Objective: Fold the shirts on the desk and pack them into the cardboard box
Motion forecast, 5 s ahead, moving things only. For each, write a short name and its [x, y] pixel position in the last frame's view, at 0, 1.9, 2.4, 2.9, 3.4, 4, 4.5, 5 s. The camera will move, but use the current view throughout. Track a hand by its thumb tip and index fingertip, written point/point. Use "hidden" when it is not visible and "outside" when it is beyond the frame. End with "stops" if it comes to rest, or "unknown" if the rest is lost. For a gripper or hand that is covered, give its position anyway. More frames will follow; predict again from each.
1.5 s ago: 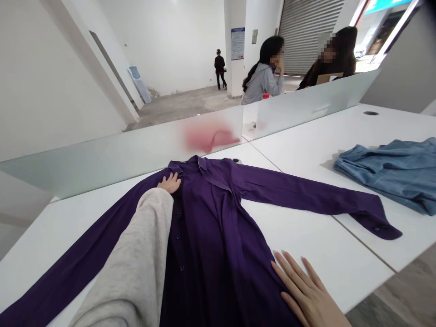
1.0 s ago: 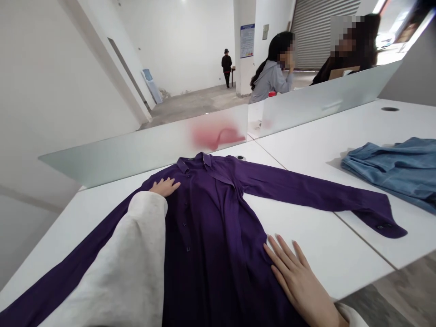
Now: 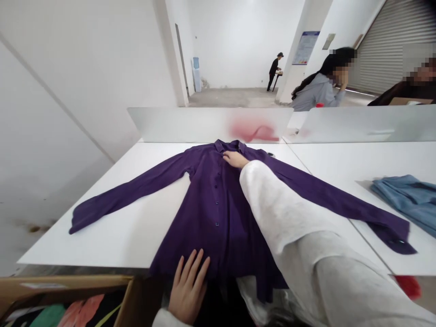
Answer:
purple button-up shirt: [223, 202] [225, 203] [230, 197] [236, 200] [232, 200] stops
right hand: [224, 155]/[225, 154] [225, 151]/[224, 143] [245, 154]/[240, 153] [267, 181]/[260, 179] [257, 169]/[258, 171] [230, 176]/[228, 172] [228, 177]/[231, 177] [228, 176]/[230, 177]

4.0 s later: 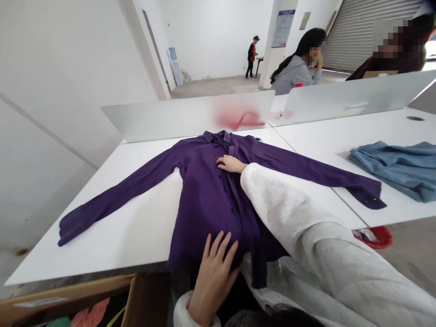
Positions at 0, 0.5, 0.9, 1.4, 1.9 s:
left hand: [233, 260]/[239, 244] [222, 254]/[232, 242] [195, 263]/[196, 244] [171, 268]/[166, 250] [169, 266]/[165, 265]

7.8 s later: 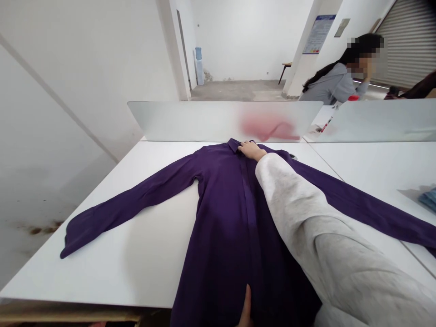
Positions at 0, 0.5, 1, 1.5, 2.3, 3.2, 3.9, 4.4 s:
right hand: [244, 150]/[240, 151] [243, 149]/[240, 151] [252, 163]/[247, 153] [363, 275]/[345, 254] [399, 317]/[382, 290] [258, 280]/[251, 252] stops

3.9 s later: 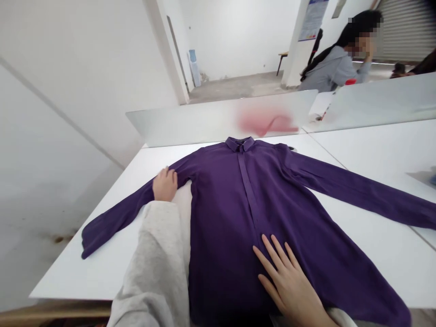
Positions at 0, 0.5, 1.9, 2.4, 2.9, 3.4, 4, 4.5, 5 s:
purple button-up shirt: [251, 209] [258, 209] [248, 205] [242, 202] [246, 202] [247, 203] [247, 203] [249, 205] [243, 201]
left hand: [175, 175]/[173, 170] [129, 196]/[116, 199] [225, 209]/[225, 192] [223, 209]/[223, 192] [223, 209]/[223, 192] [229, 213]/[228, 197] [337, 297]/[340, 262] [339, 307]/[342, 270] [334, 303]/[343, 269]
right hand: [261, 273]/[253, 247] [263, 275]/[253, 249] [435, 240]/outside outside outside [321, 187]/[308, 179] [306, 181]/[298, 172] [315, 171]/[306, 166] [425, 192]/[435, 192]

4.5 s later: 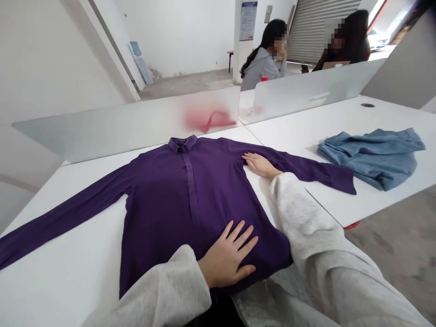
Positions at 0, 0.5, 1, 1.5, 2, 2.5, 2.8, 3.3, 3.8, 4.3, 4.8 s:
purple button-up shirt: [192, 204] [191, 201] [192, 201] [192, 200] [196, 202] [187, 214] [193, 205] [189, 205] [185, 205] [181, 206] [170, 210]
left hand: [254, 272]/[259, 239] [252, 270]/[259, 238] [252, 271]/[260, 238] [253, 272]/[259, 238] [230, 234]/[235, 224] [166, 178]/[171, 184] [187, 169]/[189, 174] [192, 168]/[190, 168] [186, 167]/[187, 165] [184, 170]/[188, 165] [195, 171]/[190, 163]
right hand: [246, 160]/[241, 156] [315, 162]/[321, 160] [318, 150]/[323, 146] [314, 155]/[323, 152] [312, 155]/[319, 150] [234, 218]/[222, 200] [201, 282]/[191, 250] [201, 269]/[189, 247] [198, 286]/[186, 259] [199, 303]/[186, 263] [197, 177]/[187, 174]

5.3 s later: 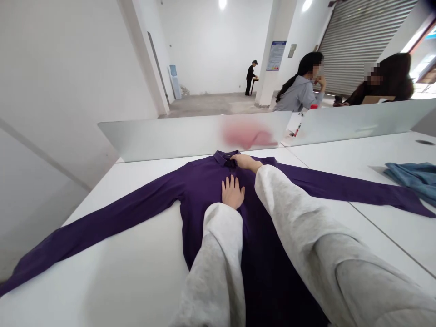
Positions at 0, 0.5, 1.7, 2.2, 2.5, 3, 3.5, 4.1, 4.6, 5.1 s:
purple button-up shirt: [235, 223] [236, 217] [237, 217] [238, 219] [238, 218] [242, 219] [236, 220] [234, 221] [235, 221] [244, 224]
left hand: [244, 187]/[236, 178] [244, 189]/[239, 178] [244, 198]/[236, 187] [200, 216]/[196, 201] [212, 224]/[207, 206] [209, 222]/[205, 205] [206, 221]/[204, 205] [205, 220]/[202, 205] [201, 217]/[200, 204] [203, 217]/[201, 214]
right hand: [238, 161]/[230, 160] [229, 156]/[229, 157] [225, 159]/[226, 157] [225, 157]/[226, 156] [224, 158]/[227, 158] [250, 159]/[247, 155] [364, 196]/[371, 191] [422, 213]/outside [435, 214]/outside [403, 175]/[410, 178]

